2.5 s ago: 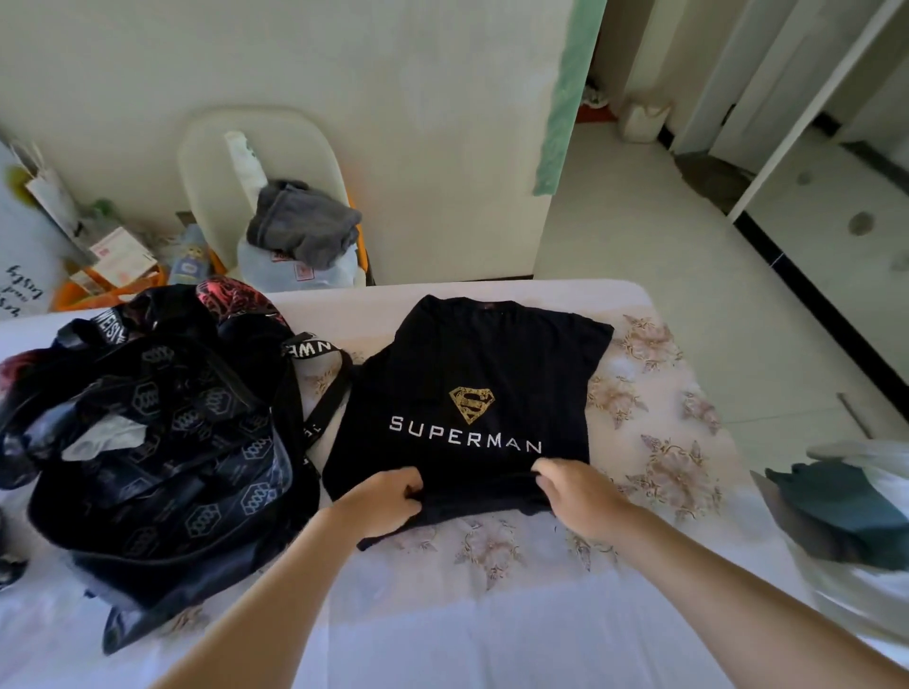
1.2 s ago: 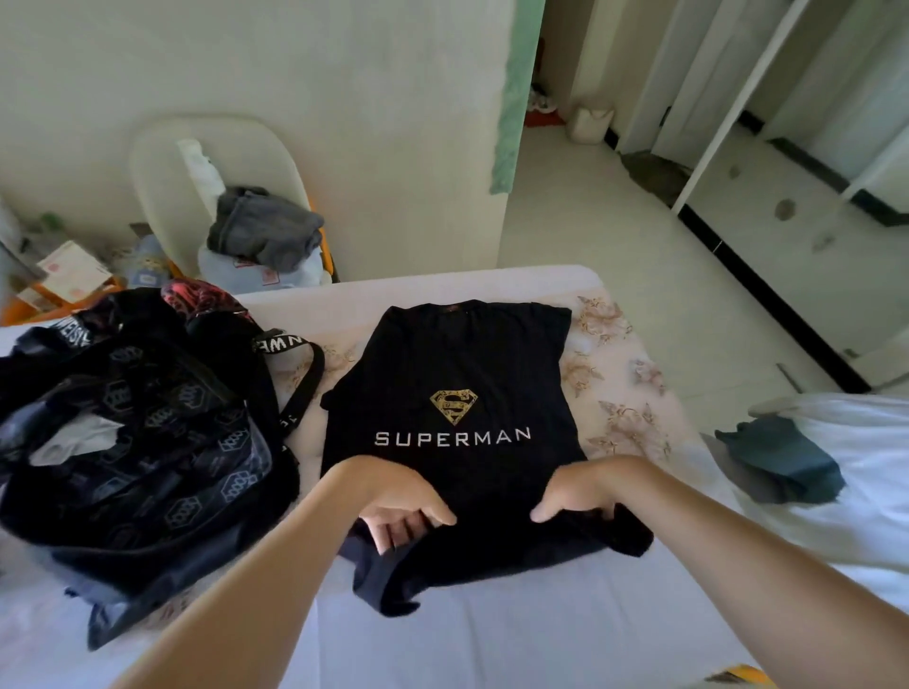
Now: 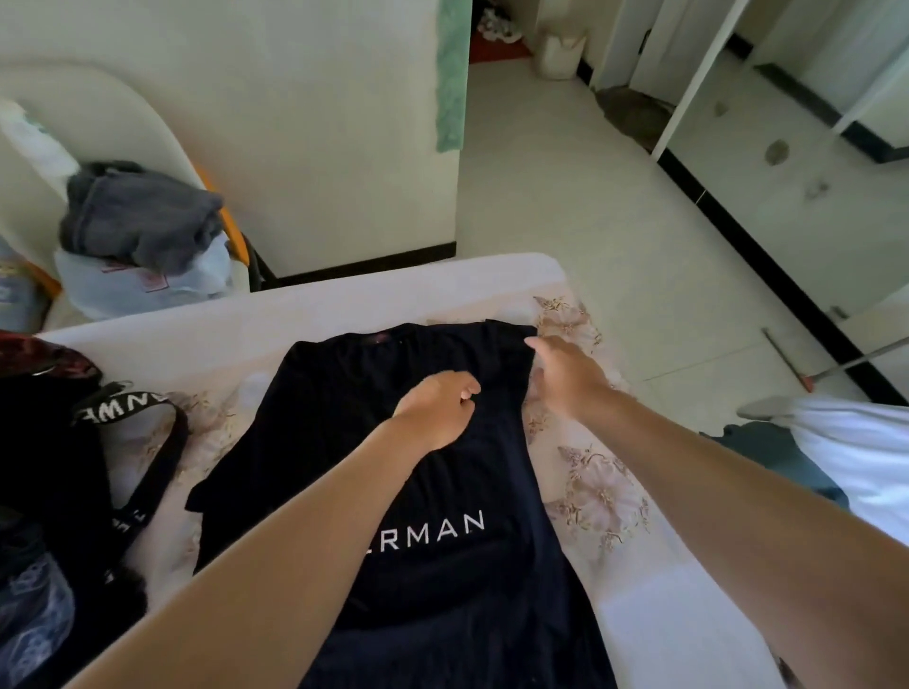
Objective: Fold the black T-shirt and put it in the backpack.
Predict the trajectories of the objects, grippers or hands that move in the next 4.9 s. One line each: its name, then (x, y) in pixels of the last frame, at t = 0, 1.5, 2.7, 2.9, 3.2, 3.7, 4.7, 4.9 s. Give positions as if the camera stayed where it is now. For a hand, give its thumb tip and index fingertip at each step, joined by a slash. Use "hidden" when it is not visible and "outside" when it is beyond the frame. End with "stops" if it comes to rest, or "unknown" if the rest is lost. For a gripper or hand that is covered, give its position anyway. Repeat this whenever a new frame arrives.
black Superman T-shirt: (405, 504) (401, 502) (424, 496) (435, 491) (433, 500) (420, 500) (439, 509) (432, 506)
left hand: (467, 397)/(479, 386) (405, 407)/(409, 403) (509, 401)/(508, 358) (547, 355)/(559, 315) (547, 329)/(582, 324) (444, 360)/(477, 334) (286, 490)/(288, 457) (280, 489)/(279, 442)
right hand: (551, 374)/(528, 338) (506, 377)/(493, 362) (605, 393)/(613, 380) (599, 362)/(603, 366) (569, 394)/(589, 388) (519, 408)/(514, 400) (331, 431)/(340, 389) (333, 433)/(347, 430)

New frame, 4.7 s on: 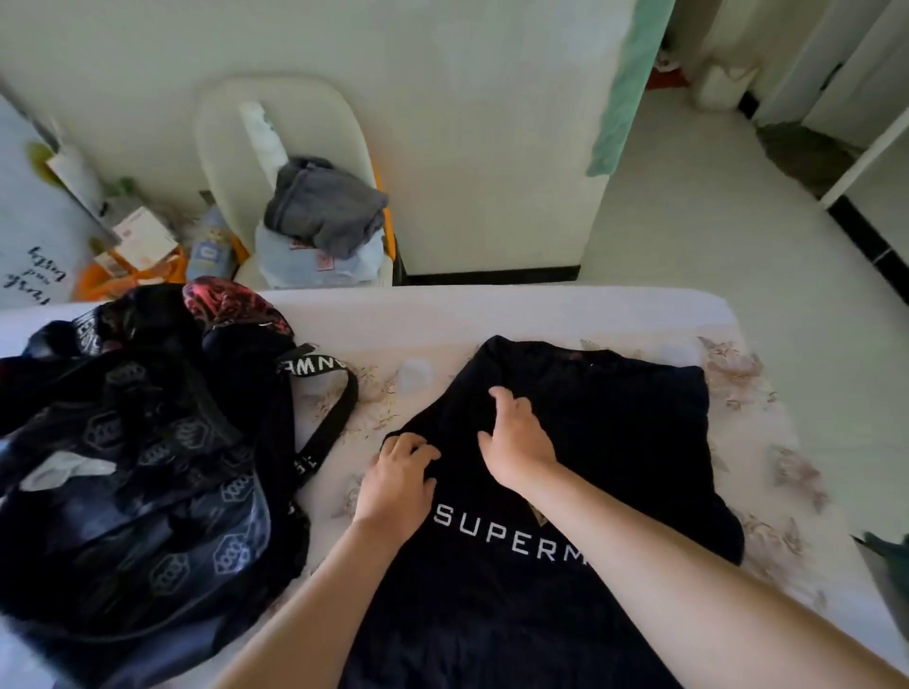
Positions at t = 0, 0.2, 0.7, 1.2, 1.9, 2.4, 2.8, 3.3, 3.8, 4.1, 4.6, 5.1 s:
black Superman T-shirt: (547, 533) (539, 528) (547, 522) (551, 528) (556, 520) (527, 521) (527, 521) (527, 521) (509, 527) (496, 540) (492, 497) (540, 440)
left hand: (435, 475)/(439, 444) (429, 473)/(434, 428) (421, 397)/(415, 400) (462, 437)/(446, 417) (458, 414)/(468, 389) (457, 396)/(449, 379) (460, 384)/(447, 345) (555, 528)/(563, 492) outside outside outside/(620, 682) (532, 403)/(542, 395)
right hand: (483, 429)/(495, 391) (481, 431)/(492, 432) (491, 319)/(498, 307) (494, 351)/(507, 372) (490, 390)/(495, 366) (510, 405)/(505, 372) (556, 401)/(569, 356) (655, 553)/(646, 514) outside outside (732, 627)/(710, 628) (739, 406)/(725, 417)

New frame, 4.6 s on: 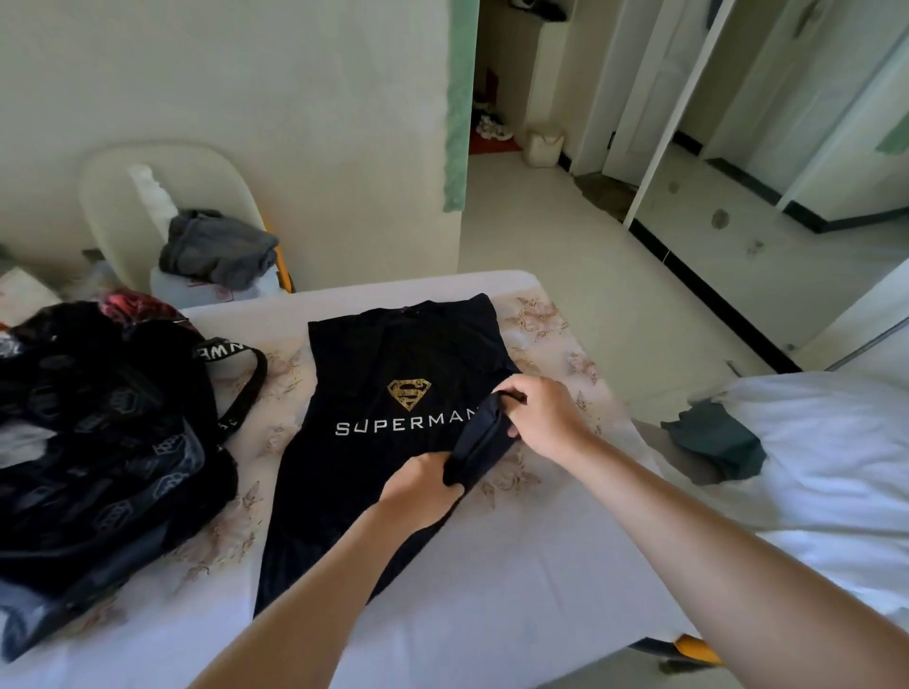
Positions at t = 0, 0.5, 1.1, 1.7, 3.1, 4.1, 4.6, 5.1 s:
black Superman T-shirt: (391, 433) (426, 388) (413, 386) (450, 476) (442, 459) (450, 449) (459, 426) (443, 431)
left hand: (463, 483)/(464, 469) (394, 329)/(402, 327) (410, 424)/(400, 409) (422, 457)/(428, 457) (360, 357)/(359, 356) (449, 374)/(440, 358) (496, 339)/(496, 333) (506, 384)/(506, 357)
right hand: (503, 398)/(493, 401) (517, 310)/(512, 319) (475, 417)/(456, 382) (487, 445)/(500, 458) (482, 362)/(471, 345) (522, 364)/(529, 376) (543, 334)/(538, 334) (530, 395)/(527, 376)

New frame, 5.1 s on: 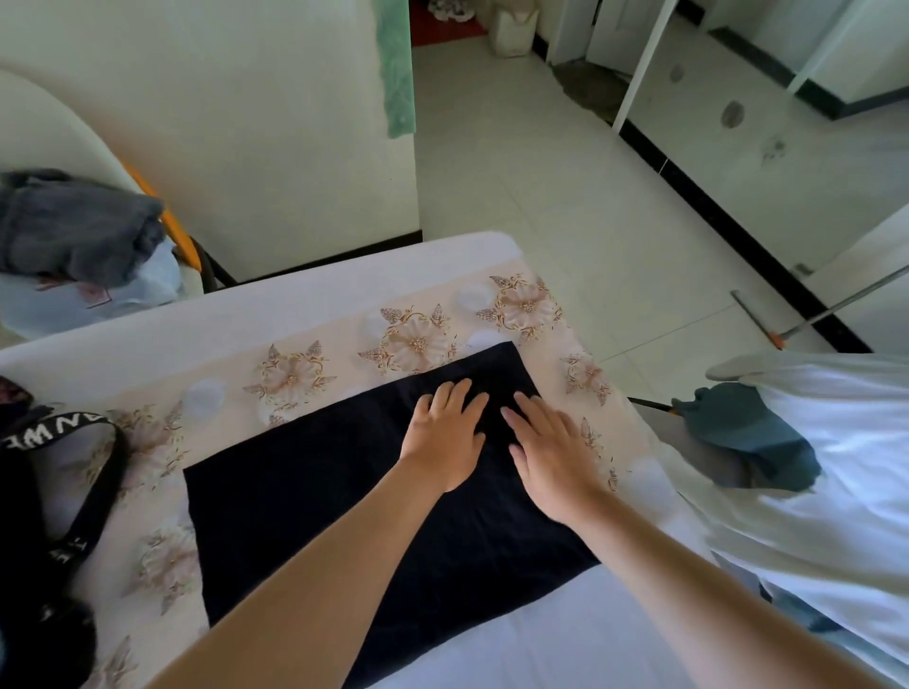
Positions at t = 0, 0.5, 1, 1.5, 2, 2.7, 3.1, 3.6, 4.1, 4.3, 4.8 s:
black Superman T-shirt: (398, 511) (422, 510) (362, 559) (353, 549) (344, 543) (350, 540) (335, 539) (349, 528) (349, 528) (349, 528) (339, 560)
left hand: (482, 428)/(481, 383) (503, 410)/(529, 398) (382, 455)/(416, 437) (369, 474)/(329, 430) (341, 424)/(344, 397) (340, 432)/(327, 415) (314, 414)/(296, 366) (391, 449)/(380, 393) (290, 537)/(272, 487) (249, 623)/(223, 558) outside
right hand: (517, 442)/(511, 409) (545, 478)/(566, 434) (461, 567)/(472, 533) (425, 567)/(415, 502) (417, 532)/(405, 469) (380, 606)/(397, 499) (373, 564)/(369, 509) (406, 553)/(405, 467) (348, 572)/(329, 508) (301, 629)/(299, 539) (219, 594)/(136, 589)

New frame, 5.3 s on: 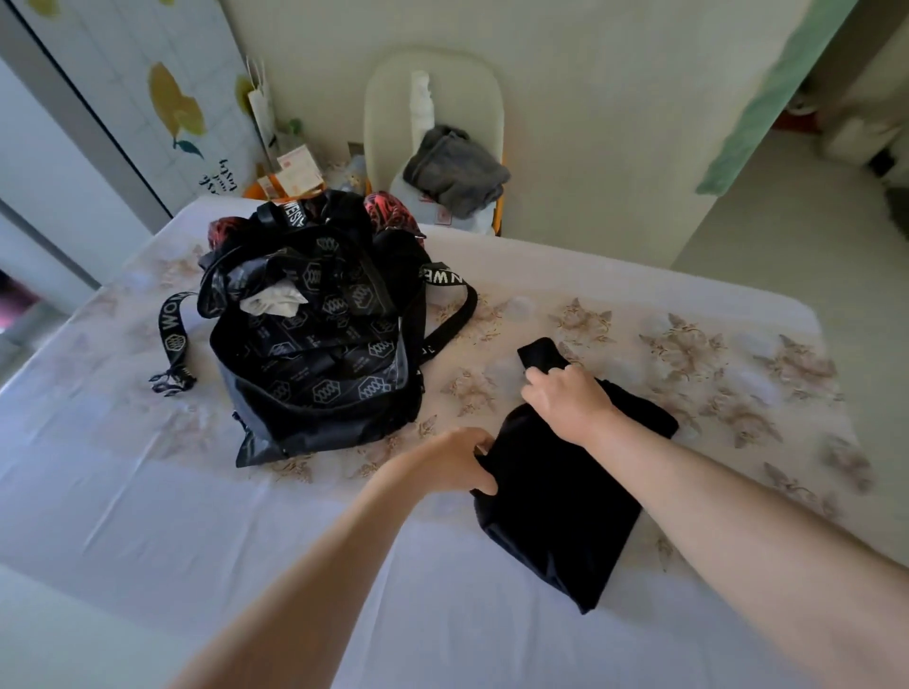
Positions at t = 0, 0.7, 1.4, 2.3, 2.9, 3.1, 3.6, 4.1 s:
black Superman T-shirt: (568, 476) (584, 491) (587, 473) (595, 458) (589, 457) (589, 455) (599, 460) (584, 456)
left hand: (490, 488)/(496, 458) (574, 543)/(597, 475) (550, 542)/(567, 481) (569, 458)/(563, 429) (597, 521)/(596, 442) (578, 501)/(586, 447) (585, 432)/(575, 401) (593, 435)/(593, 396)
right hand: (562, 399)/(548, 398) (609, 454)/(607, 414) (548, 589)/(563, 529) (634, 485)/(647, 485) (589, 526)/(615, 463) (607, 509)/(624, 449) (655, 449)/(670, 440) (615, 442)/(615, 411)

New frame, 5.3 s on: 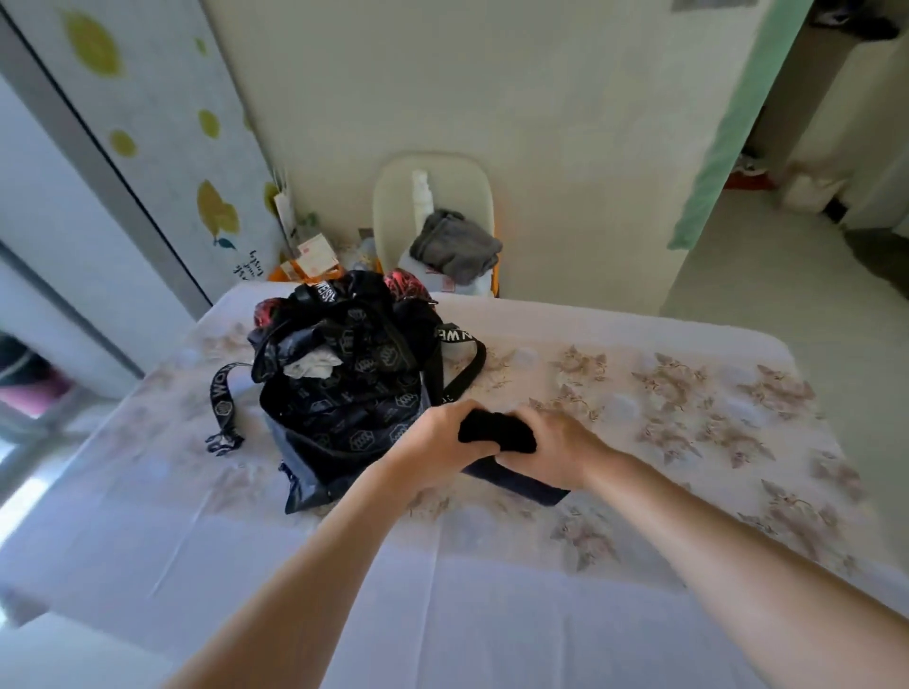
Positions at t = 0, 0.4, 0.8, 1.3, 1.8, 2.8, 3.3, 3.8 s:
black Superman T-shirt: (504, 452) (405, 415) (356, 402) (353, 389) (372, 387) (374, 337) (372, 332) hidden
black patterned backpack: (348, 384) (348, 384) (340, 393) (336, 392) (333, 386) (321, 360) (316, 356) (320, 351)
left hand: (495, 446)/(491, 418) (391, 407)/(388, 370) (314, 356)/(333, 324) (321, 273)/(316, 278) (318, 296)/(355, 287) (342, 248)/(343, 253) (344, 256)/(345, 261) (471, 313)/(475, 311)
right hand: (498, 455)/(501, 428) (403, 407)/(390, 376) (353, 389)/(352, 369) (352, 359)/(366, 342) (341, 411)/(371, 364) (359, 362)/(355, 311) (358, 357)/(357, 317) (496, 362)/(493, 357)

